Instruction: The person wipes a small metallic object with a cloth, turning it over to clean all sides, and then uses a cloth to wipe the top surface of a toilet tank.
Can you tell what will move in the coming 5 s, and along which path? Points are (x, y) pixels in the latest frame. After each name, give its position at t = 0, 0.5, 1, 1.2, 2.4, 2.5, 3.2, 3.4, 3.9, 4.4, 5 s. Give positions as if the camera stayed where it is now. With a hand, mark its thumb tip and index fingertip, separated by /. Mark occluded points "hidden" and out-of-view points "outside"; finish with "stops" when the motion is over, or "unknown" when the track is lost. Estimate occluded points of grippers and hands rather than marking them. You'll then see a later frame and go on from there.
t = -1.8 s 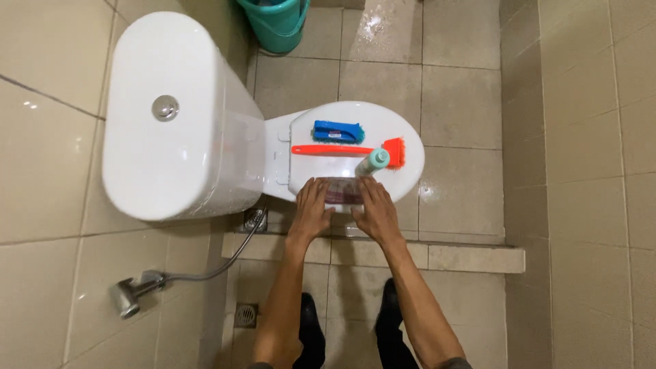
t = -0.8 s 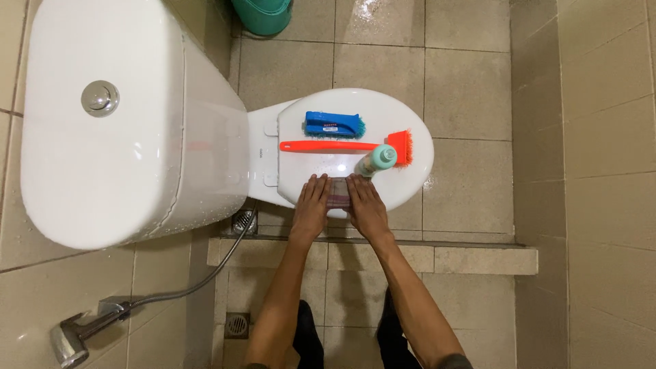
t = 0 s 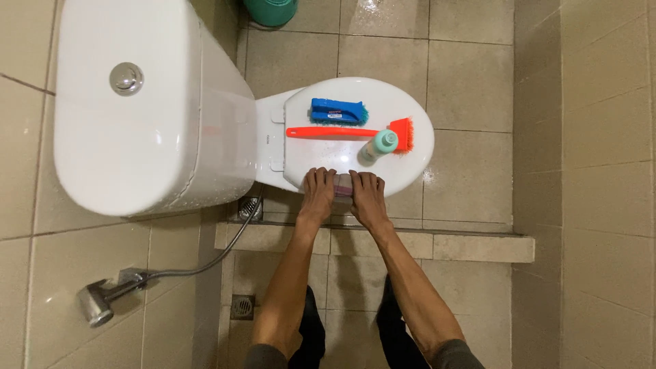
folded grey and maroon cloth: (343, 184) (358, 186) (444, 174) (538, 210) hidden hidden outside outside outside (87, 194) (132, 183)
left hand: (324, 199)/(333, 170) (332, 211)/(342, 163) (356, 203)/(380, 121) (386, 227)/(410, 124) outside/(273, 314) outside/(211, 322) (24, 367)/outside (22, 336)/outside (103, 270)/(37, 202) (155, 218)/(107, 168) (179, 204)/(149, 170)
right hand: (358, 202)/(351, 172) (374, 199)/(370, 163) (462, 188)/(444, 117) (517, 206)/(510, 118) outside outside (70, 338)/outside (78, 304)/outside (135, 233)/(84, 212) (170, 187)/(138, 171) (189, 178)/(162, 160)

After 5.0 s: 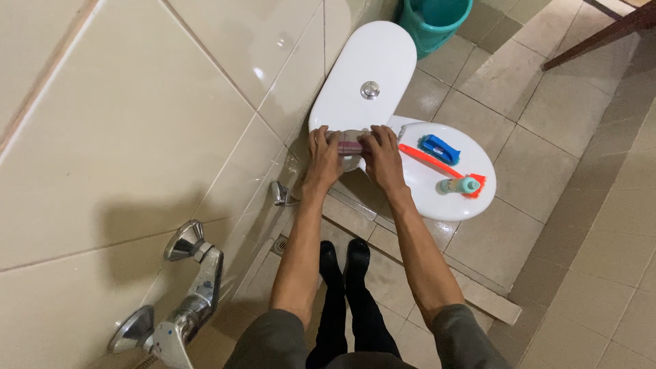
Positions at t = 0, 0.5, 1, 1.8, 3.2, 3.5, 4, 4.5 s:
folded grey and maroon cloth: (351, 145) (353, 147) (352, 147) (347, 123) (350, 136) (352, 139) (362, 128) (377, 105)
left hand: (338, 161)/(338, 133) (342, 163)/(342, 139) (336, 165)/(343, 140) (334, 147)/(341, 115) (335, 156)/(344, 130) (335, 156)/(348, 131) (349, 146)/(358, 118) (356, 123)/(373, 96)
right hand: (365, 153)/(362, 138) (361, 155)/(361, 148) (361, 160)/(358, 145) (357, 133)/(353, 115) (351, 153)/(356, 129) (355, 156)/(358, 133) (369, 143)/(368, 121) (382, 119)/(384, 96)

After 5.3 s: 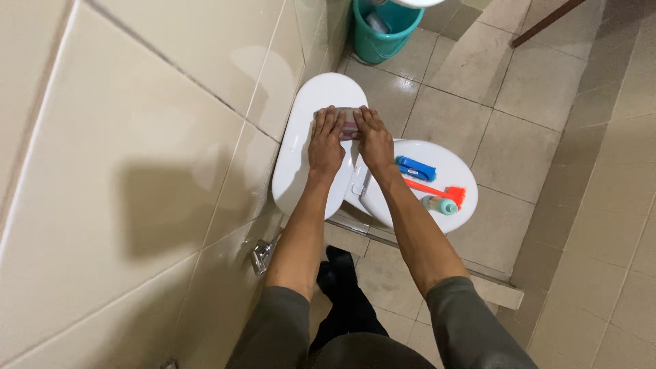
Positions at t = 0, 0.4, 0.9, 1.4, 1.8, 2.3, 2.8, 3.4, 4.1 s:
folded grey and maroon cloth: (348, 122) (348, 110) (351, 101) (348, 130) (349, 142) (347, 166) (345, 200) (336, 202) (315, 173)
left hand: (337, 135)/(342, 113) (336, 124)/(340, 100) (339, 115)/(344, 91) (334, 145)/(342, 122) (336, 154)/(343, 134) (338, 181)/(342, 160) (337, 214)/(337, 193) (331, 224)/(326, 198) (310, 188)/(306, 168)
right hand: (358, 134)/(356, 111) (358, 119)/(355, 96) (361, 111)/(357, 89) (364, 145)/(355, 118) (366, 154)/(355, 132) (361, 176)/(352, 155) (354, 216)/(349, 191) (351, 205)/(337, 189) (332, 174)/(313, 160)

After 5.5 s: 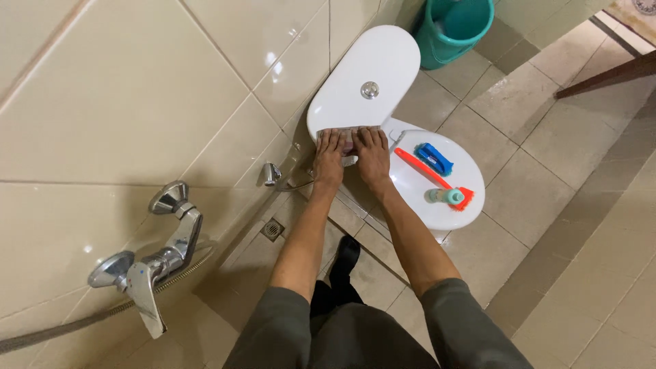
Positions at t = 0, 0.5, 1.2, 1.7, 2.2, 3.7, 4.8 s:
folded grey and maroon cloth: (348, 141) (356, 128) (358, 112) (358, 98) (361, 88) (371, 116) (378, 97)
left hand: (336, 151)/(343, 132) (344, 140)/(351, 119) (341, 128)/(352, 105) (348, 111)/(354, 91) (351, 99)/(356, 81) (353, 127)/(369, 108) (366, 108)/(375, 89)
right hand: (360, 149)/(355, 130) (375, 137)/(363, 116) (371, 119)/(365, 99) (366, 107)/(367, 84) (371, 90)/(368, 73) (382, 126)/(380, 104) (390, 106)/(387, 85)

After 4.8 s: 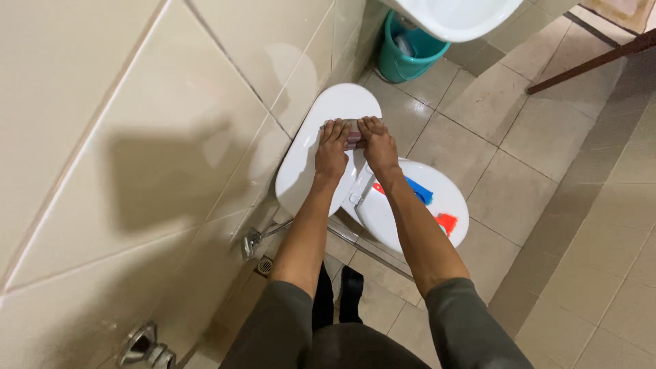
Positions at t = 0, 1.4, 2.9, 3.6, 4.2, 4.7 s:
folded grey and maroon cloth: (353, 133) (352, 103) (347, 155) (348, 148) (340, 129) (335, 117)
left hand: (342, 145)/(348, 124) (340, 121)/(348, 93) (338, 169)/(343, 148) (337, 162)/(341, 138) (332, 142)/(333, 119) (326, 130)/(327, 111)
right hand: (366, 141)/(360, 120) (355, 116)/(358, 89) (346, 168)/(356, 144) (364, 158)/(353, 135) (347, 136)/(344, 116) (346, 122)/(336, 104)

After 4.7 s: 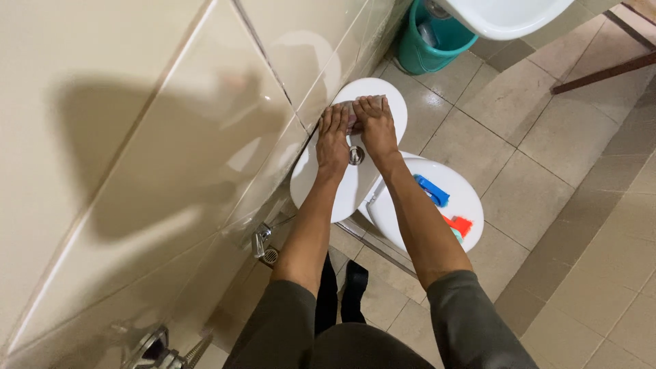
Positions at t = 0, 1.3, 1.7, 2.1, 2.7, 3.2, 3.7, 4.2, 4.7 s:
folded grey and maroon cloth: (353, 116) (354, 147) (350, 169) (346, 180) (342, 173) (335, 160) (333, 153) (332, 150) (335, 180)
left hand: (342, 128)/(344, 108) (334, 160)/(347, 139) (335, 180)/(345, 160) (331, 193)/(340, 172) (326, 186)/(336, 165) (324, 170)/(329, 151) (321, 166)/(326, 142) (319, 163)/(327, 141) (320, 198)/(329, 173)
right hand: (364, 122)/(356, 101) (360, 159)/(358, 137) (358, 182)/(355, 159) (349, 194)/(350, 170) (353, 183)/(345, 161) (350, 167)/(338, 148) (345, 159)/(333, 141) (336, 161)/(334, 139) (340, 191)/(338, 168)

